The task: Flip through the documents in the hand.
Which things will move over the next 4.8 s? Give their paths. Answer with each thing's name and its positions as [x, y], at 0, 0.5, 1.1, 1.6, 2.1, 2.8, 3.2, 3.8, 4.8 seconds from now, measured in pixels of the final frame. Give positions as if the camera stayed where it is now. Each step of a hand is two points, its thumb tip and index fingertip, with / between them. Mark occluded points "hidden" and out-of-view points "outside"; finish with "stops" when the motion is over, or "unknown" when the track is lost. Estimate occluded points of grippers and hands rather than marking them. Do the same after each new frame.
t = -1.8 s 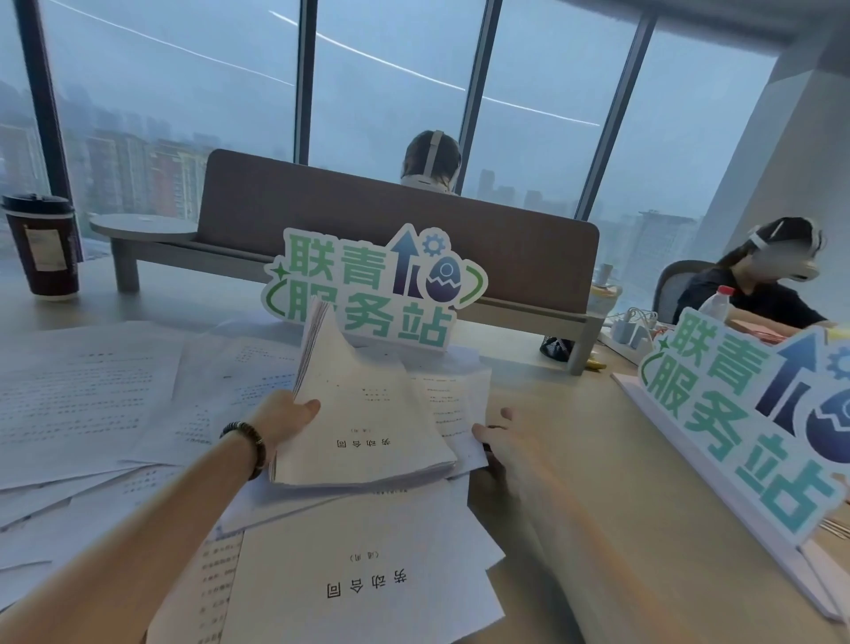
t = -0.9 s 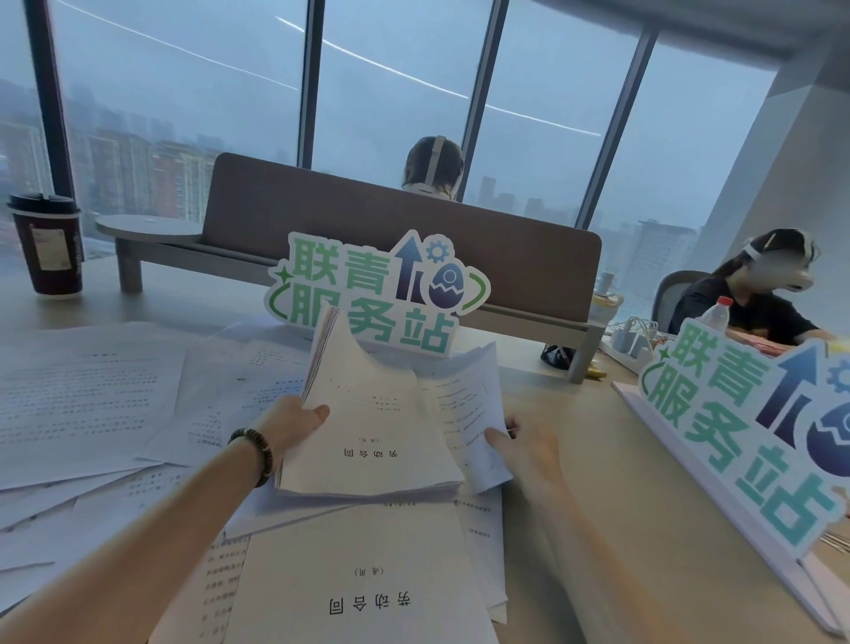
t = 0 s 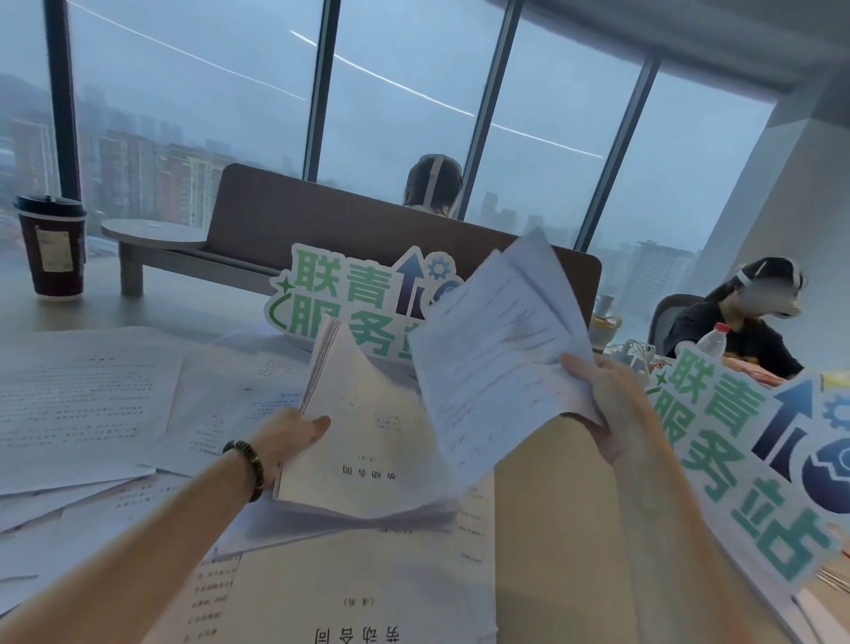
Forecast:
thick stack of printed documents: [365, 432] [377, 405] [389, 415] [420, 355] [412, 377] [412, 374] [384, 401] [363, 444] [347, 429]
few loose printed sheets: [498, 352] [427, 393] [412, 394] hidden hidden hidden hidden hidden hidden
loose sheets with contract title page: [361, 584] [361, 584] [361, 584] [361, 584] [361, 584] [361, 584] [361, 584] [367, 596] [437, 553]
left hand: [327, 423]/[327, 433] [347, 385]/[356, 401] [351, 383]/[364, 401] [354, 388]/[362, 380] [367, 397]/[373, 394] [363, 392]/[369, 396] [343, 398]/[349, 412] [329, 429]/[325, 444] [308, 416]/[308, 425]
right hand: [559, 360]/[549, 358] [486, 410]/[496, 403] [464, 434]/[464, 428] [473, 414]/[479, 390] [457, 402]/[481, 369] [452, 426]/[457, 411] [462, 431]/[456, 451] [456, 453]/[462, 442] [493, 444]/[496, 463]

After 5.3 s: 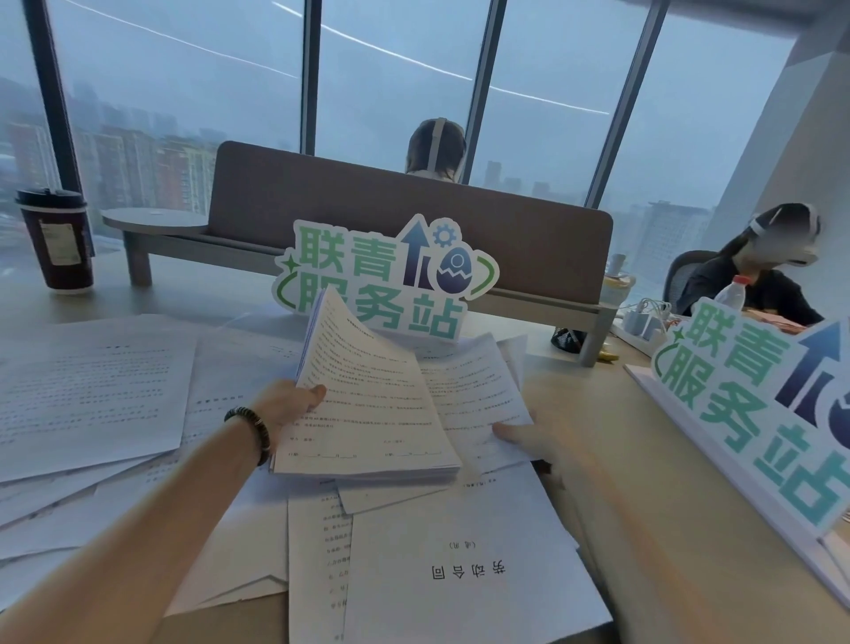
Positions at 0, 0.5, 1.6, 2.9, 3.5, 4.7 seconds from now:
thick stack of printed documents: [367, 404] [367, 403] [369, 402] [361, 382] [368, 395] [362, 388]
loose sheets with contract title page: [458, 505] [458, 506] [458, 509] [469, 457] [455, 471] [469, 452]
left hand: [326, 392]/[322, 403] [327, 391]/[326, 402] [328, 392]/[329, 402] [318, 379]/[321, 384] [327, 386]/[332, 393] [321, 384]/[323, 390]
right hand: [490, 429]/[500, 425] [490, 425]/[503, 419] [477, 436]/[483, 429] [499, 420]/[512, 410] [481, 449]/[487, 435] [517, 407]/[515, 389]

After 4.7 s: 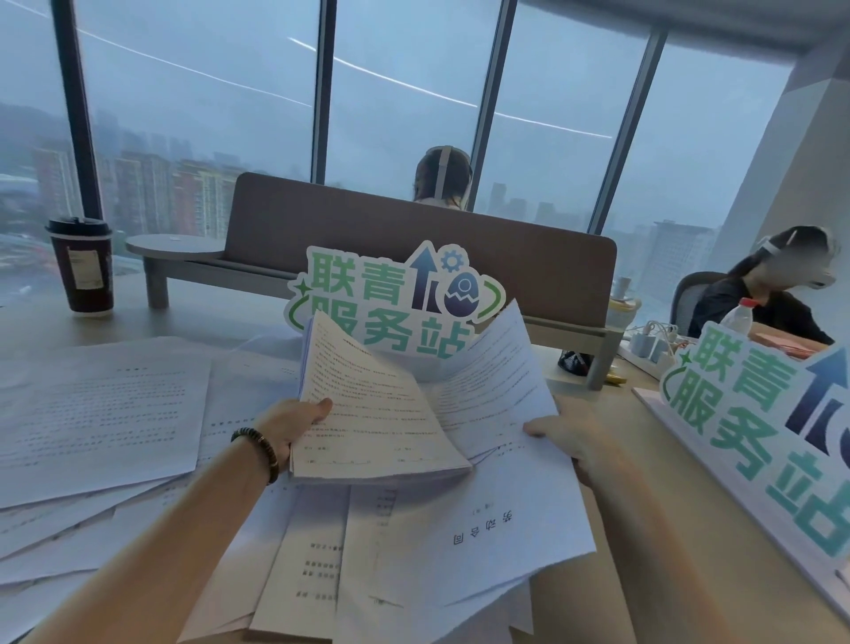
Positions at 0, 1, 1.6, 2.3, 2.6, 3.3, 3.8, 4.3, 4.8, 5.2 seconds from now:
thick stack of printed documents: [372, 412] [368, 409] [367, 406] [326, 379] [345, 369] [391, 402] [403, 406] [433, 354] [449, 288] [446, 307]
loose sheets with contract title page: [478, 478] [507, 348] [524, 317] [473, 370] [459, 436] [428, 475] [427, 474] [433, 405] [460, 321] [455, 334]
left hand: [331, 408]/[333, 413] [330, 394]/[322, 406] [326, 395]/[324, 403] [346, 360]/[352, 375] [359, 386]/[366, 376] [376, 391]/[377, 393] [367, 412]/[381, 403] [384, 356]/[392, 348] [393, 311]/[404, 303] [395, 338]/[407, 342]
right hand: [524, 432]/[523, 414] [562, 281]/[560, 273] [586, 246]/[581, 233] [538, 331]/[543, 326] [512, 391]/[505, 395] [486, 410]/[481, 434] [467, 431]/[463, 419] [498, 378]/[493, 368] [522, 332]/[523, 308] [505, 361]/[508, 342]

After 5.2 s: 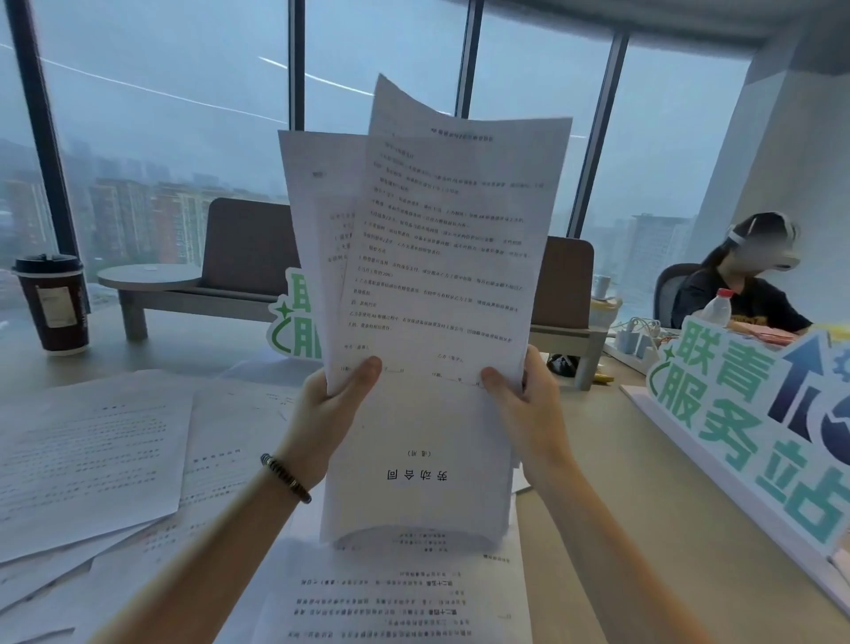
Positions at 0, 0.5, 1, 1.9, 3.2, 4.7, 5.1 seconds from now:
thick stack of printed documents: [425, 325] [417, 332] [424, 358] [427, 391] [422, 384] [359, 456] [368, 462]
loose printed form and text sheets: [392, 584] [392, 584] [392, 584] [392, 584] [392, 584] [448, 539] [465, 515]
left hand: [374, 361]/[388, 363] [365, 354]/[375, 346] [345, 346]/[367, 326] [386, 396]/[391, 386] [378, 384]/[388, 379] [318, 439]/[326, 447] [323, 445]/[330, 454]
right hand: [487, 374]/[489, 356] [496, 358]/[496, 343] [515, 369]/[517, 318] [485, 386]/[503, 376] [508, 282]/[574, 221] [489, 445]/[506, 472] [494, 451]/[516, 430]

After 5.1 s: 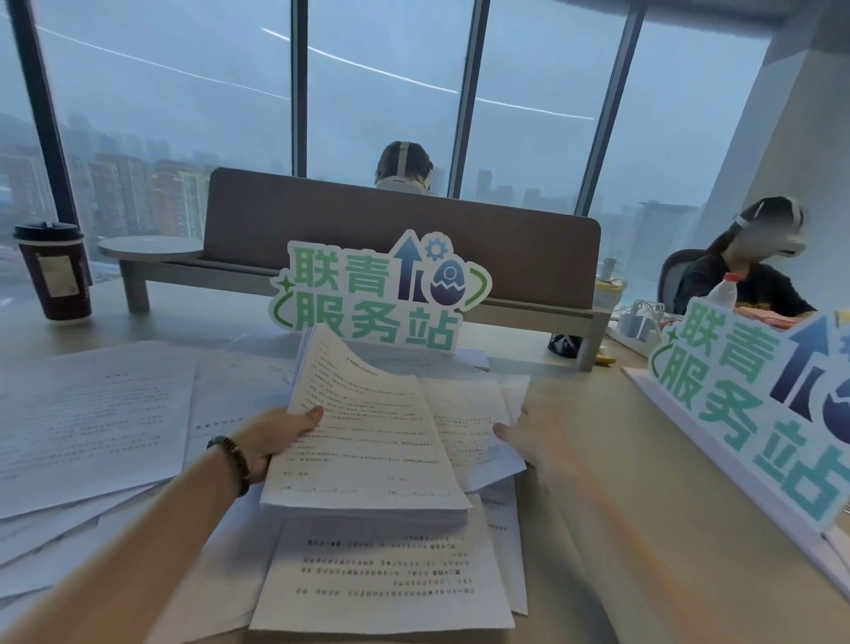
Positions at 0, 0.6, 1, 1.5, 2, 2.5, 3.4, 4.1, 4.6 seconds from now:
thick stack of printed documents: [369, 433] [369, 432] [359, 434] [363, 440] [347, 429] [321, 433] [386, 436] [382, 442] [390, 432]
loose printed form and text sheets: [465, 485] [474, 456] [472, 462] [494, 395] [487, 398] [417, 459] [408, 468] [420, 466] [404, 440]
left hand: [325, 414]/[332, 424] [328, 411]/[335, 424] [318, 410]/[326, 420] [327, 415]/[330, 424] [327, 412]/[335, 417] [341, 397]/[353, 420] [352, 418]/[363, 427] [343, 420]/[352, 424] [327, 392]/[340, 407]
right hand: [495, 425]/[517, 405] [476, 444]/[488, 431] [475, 435]/[483, 427] [482, 302]/[480, 297] [489, 281]/[479, 278] [464, 427]/[478, 403] [456, 418]/[465, 410] [491, 415]/[497, 426] [459, 421]/[458, 434]

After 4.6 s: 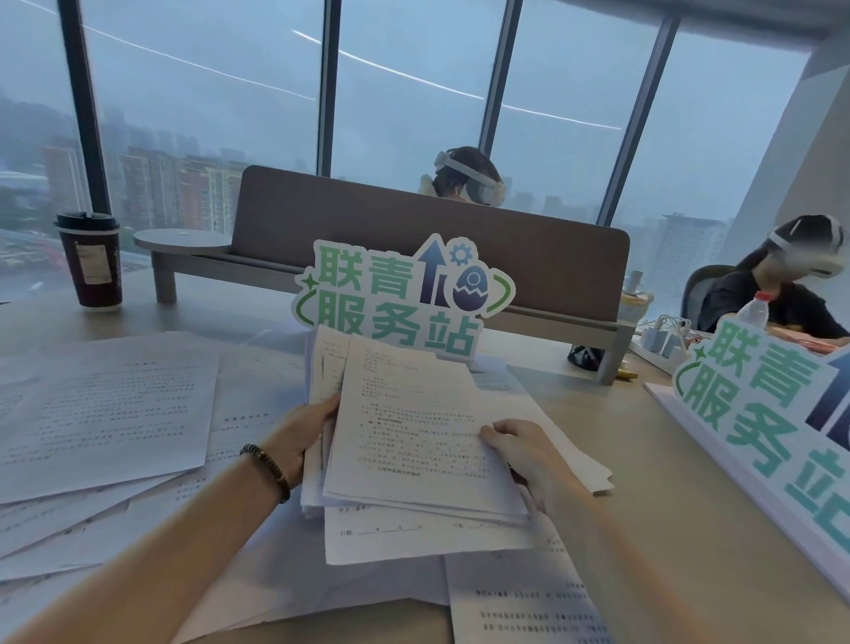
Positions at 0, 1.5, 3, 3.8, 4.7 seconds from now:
thick stack of printed documents: [409, 436] [425, 364] [379, 429] [380, 438] [373, 441]
loose printed text sheets: [525, 564] [525, 564] [518, 487] [514, 454] [439, 422]
left hand: [348, 392]/[360, 408] [395, 400]/[393, 392] [336, 416]/[347, 424] [341, 422]/[350, 429] [361, 399]/[365, 418]
right hand: [479, 429]/[477, 443] [482, 370]/[500, 344] [551, 429]/[554, 421] [528, 372]/[517, 382] [500, 410]/[505, 411]

